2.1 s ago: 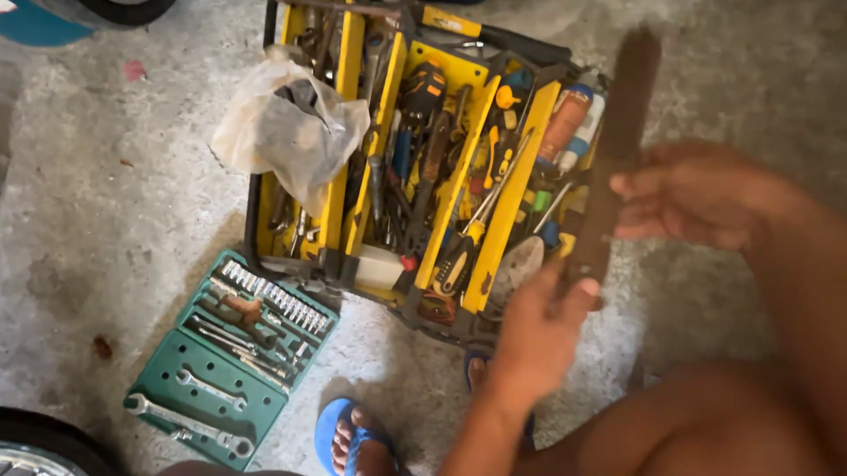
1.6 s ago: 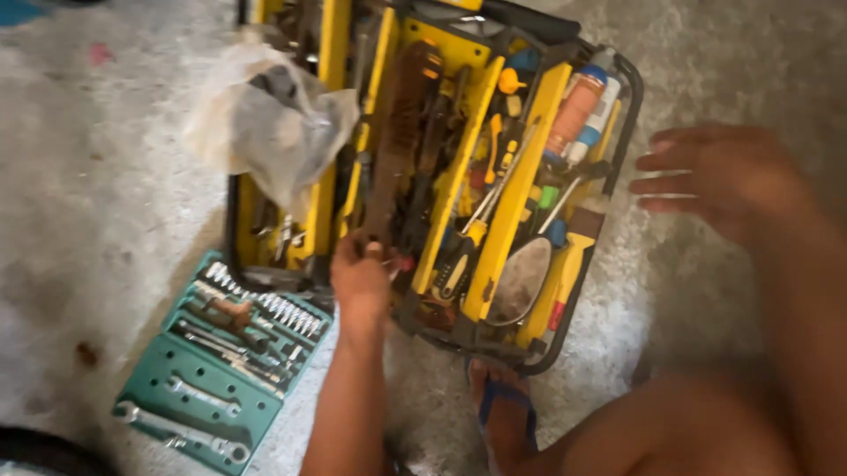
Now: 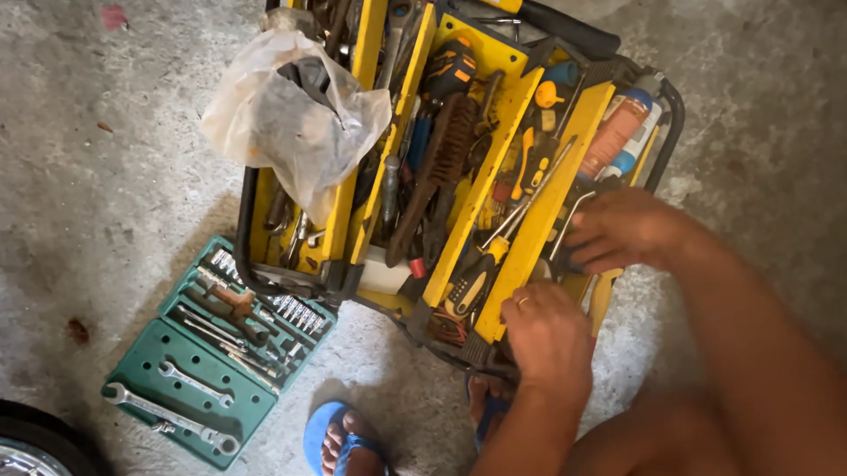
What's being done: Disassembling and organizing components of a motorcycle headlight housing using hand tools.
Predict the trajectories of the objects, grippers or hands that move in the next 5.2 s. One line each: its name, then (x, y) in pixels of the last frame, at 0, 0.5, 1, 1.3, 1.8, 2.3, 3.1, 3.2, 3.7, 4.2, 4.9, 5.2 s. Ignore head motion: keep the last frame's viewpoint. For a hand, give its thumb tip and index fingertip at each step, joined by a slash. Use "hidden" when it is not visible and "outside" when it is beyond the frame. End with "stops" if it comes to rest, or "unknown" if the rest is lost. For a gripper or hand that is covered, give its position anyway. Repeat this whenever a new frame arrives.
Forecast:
motorcycle side mirror: (540, 275) (568, 282) (444, 185) (450, 184) (456, 202) stops
yellow-handled paintbrush: (600, 299) (600, 299) (600, 299) (599, 297) (589, 248) (445, 93) (422, 157) stops
left hand: (560, 305)/(538, 290) (556, 292)/(544, 288) (436, 195)/(432, 194) (440, 204)/(453, 174) (554, 269)/(543, 242) (429, 149)/(420, 108) (523, 232)/(504, 219) (552, 275)/(536, 254) (527, 328)/(516, 327) (587, 294)/(585, 247) (566, 312)/(574, 295) (545, 299)/(553, 280)
right hand: (578, 214)/(575, 216) (658, 165)/(656, 175) (656, 215)/(655, 227) (583, 250)/(603, 253) (598, 183)/(630, 184) (726, 96)/(721, 107) (594, 209)/(584, 201) (604, 215)/(590, 211) (649, 222)/(632, 207) (624, 204)/(596, 187) (614, 227)/(604, 215) (608, 219)/(606, 203)

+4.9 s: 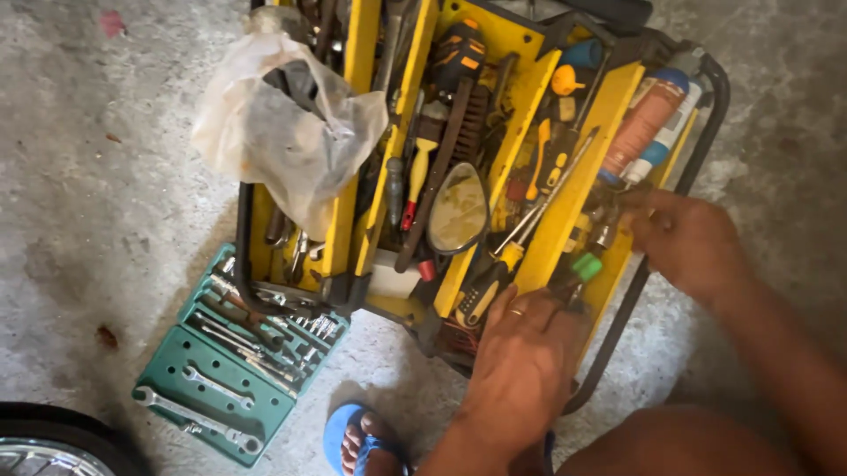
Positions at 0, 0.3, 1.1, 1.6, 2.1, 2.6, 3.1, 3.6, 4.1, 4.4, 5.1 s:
orange can with blue cap: (643, 127) (643, 127) (643, 127) (643, 127) (643, 127) (643, 127) (643, 127) (620, 155) (655, 146) (641, 146) (696, 162)
small chrome socket bit: (605, 231) (611, 239) (590, 223) (336, 230) (105, 364) (193, 366) (199, 331) hidden hidden hidden hidden
left hand: (567, 341)/(577, 322) (544, 325)/(553, 305) (550, 277)/(545, 244) (324, 283)/(322, 267) (103, 388)/(117, 374) (199, 376)/(203, 373) (209, 333)/(190, 338) (228, 302)/(228, 300) (349, 293)/(357, 299) (480, 341)/(463, 309) (511, 334)/(500, 302)
right hand: (629, 230)/(619, 215) (622, 221)/(621, 202) (593, 241)/(596, 230) (358, 255)/(355, 248) (266, 318)/(267, 295) (249, 307)/(259, 282) (240, 318)/(244, 292) (443, 259)/(437, 230) (575, 201)/(570, 184) (612, 207)/(610, 189) (632, 250)/(642, 234)

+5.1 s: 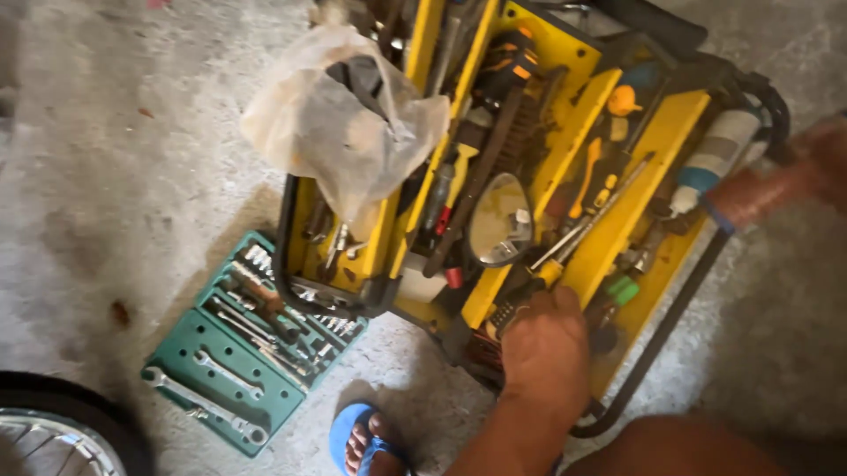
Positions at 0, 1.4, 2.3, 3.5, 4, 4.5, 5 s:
orange can with blue cap: (765, 189) (616, 295) stops
small round orange cap: (623, 100) (606, 138) (577, 231) hidden hidden hidden hidden
yellow and black screwdriver: hidden hidden hidden (641, 118) (613, 121) (629, 111) (647, 101)
left hand: (566, 341)/(556, 309) (499, 292)/(500, 276) (529, 255)/(525, 214) (534, 280)/(530, 262) (541, 279)/(529, 248) (537, 282)/(530, 250) (544, 267)/(531, 244)
right hand: (693, 269)/(697, 253) (592, 157)/(611, 118) (611, 208)/(615, 194) (631, 160)/(659, 139) (572, 196)/(625, 114) unknown

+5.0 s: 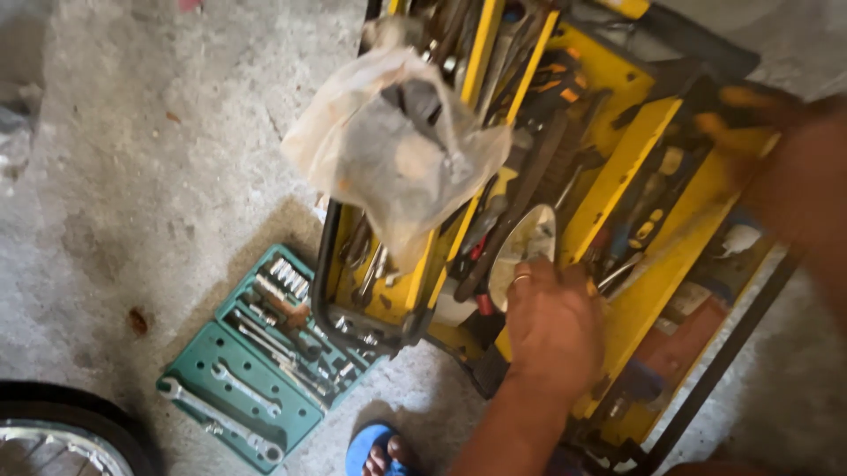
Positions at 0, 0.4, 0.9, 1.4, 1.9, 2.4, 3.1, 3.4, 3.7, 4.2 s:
yellow and black screwdriver: (715, 128) (638, 164) stops
left hand: (596, 303)/(582, 277) (619, 268)/(608, 251) (647, 352)/(606, 312) (584, 335)/(560, 288) (578, 339)/(562, 305) (675, 107)/(683, 69) outside outside outside outside
right hand: (732, 184)/(780, 105) (701, 230)/(705, 203) (744, 336)/(739, 308) (790, 324)/(782, 294) (790, 305)/(784, 272) outside (609, 85)/(641, 61) (620, 75)/(650, 46) (641, 77)/(674, 55) (644, 71)/(678, 49)

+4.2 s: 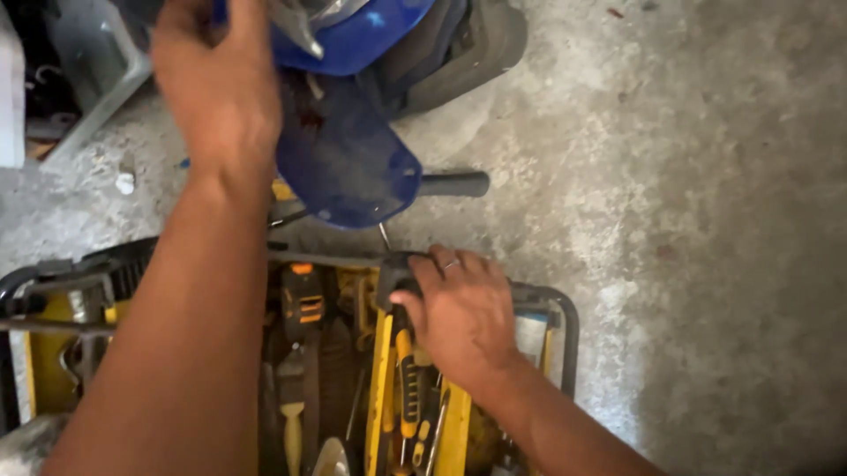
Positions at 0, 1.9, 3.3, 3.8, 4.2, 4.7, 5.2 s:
blue headlight housing: (337, 26) (408, 309) outside outside outside outside outside
clear plastic pouch with dark parts: (311, 16) (306, 280) outside (475, 433) (608, 320) (529, 235) (430, 234)
right hand: (394, 296)/(419, 261) (623, 227)/(592, 207) outside outside outside (631, 347)/(622, 344) outside/(553, 465)

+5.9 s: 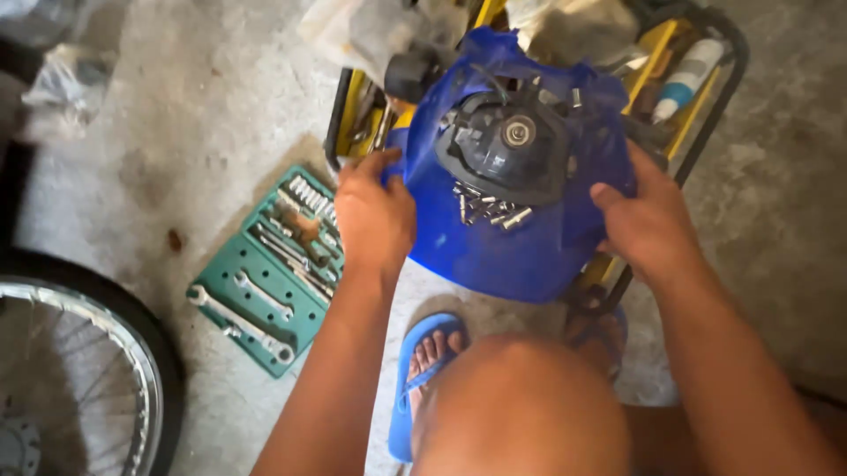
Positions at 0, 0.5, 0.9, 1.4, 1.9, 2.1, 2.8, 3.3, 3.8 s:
blue headlight housing: (510, 165) (377, 130) (316, 126) (317, 116) (316, 116) (312, 113) (316, 101) stops
large chrome socket: (516, 218) (516, 218) (516, 218) (516, 218) (516, 218) (516, 218) (419, 197) (353, 183) (304, 188)
left hand: (387, 177)/(392, 153) (258, 216)/(256, 174) (201, 201)/(200, 164) (214, 168)/(192, 136) (336, 187)/(318, 152) (339, 182)/(336, 165) (329, 166)/(278, 118) (293, 164)/(298, 139) (286, 199)/(268, 174)
right hand: (590, 189)/(610, 138) (475, 130)/(475, 45) (400, 137)/(412, 54) (399, 134)/(417, 52) (396, 128)/(424, 50) (377, 132)/(430, 45) (353, 179)/(349, 166) (351, 185)/(340, 166) (329, 216)/(328, 208)

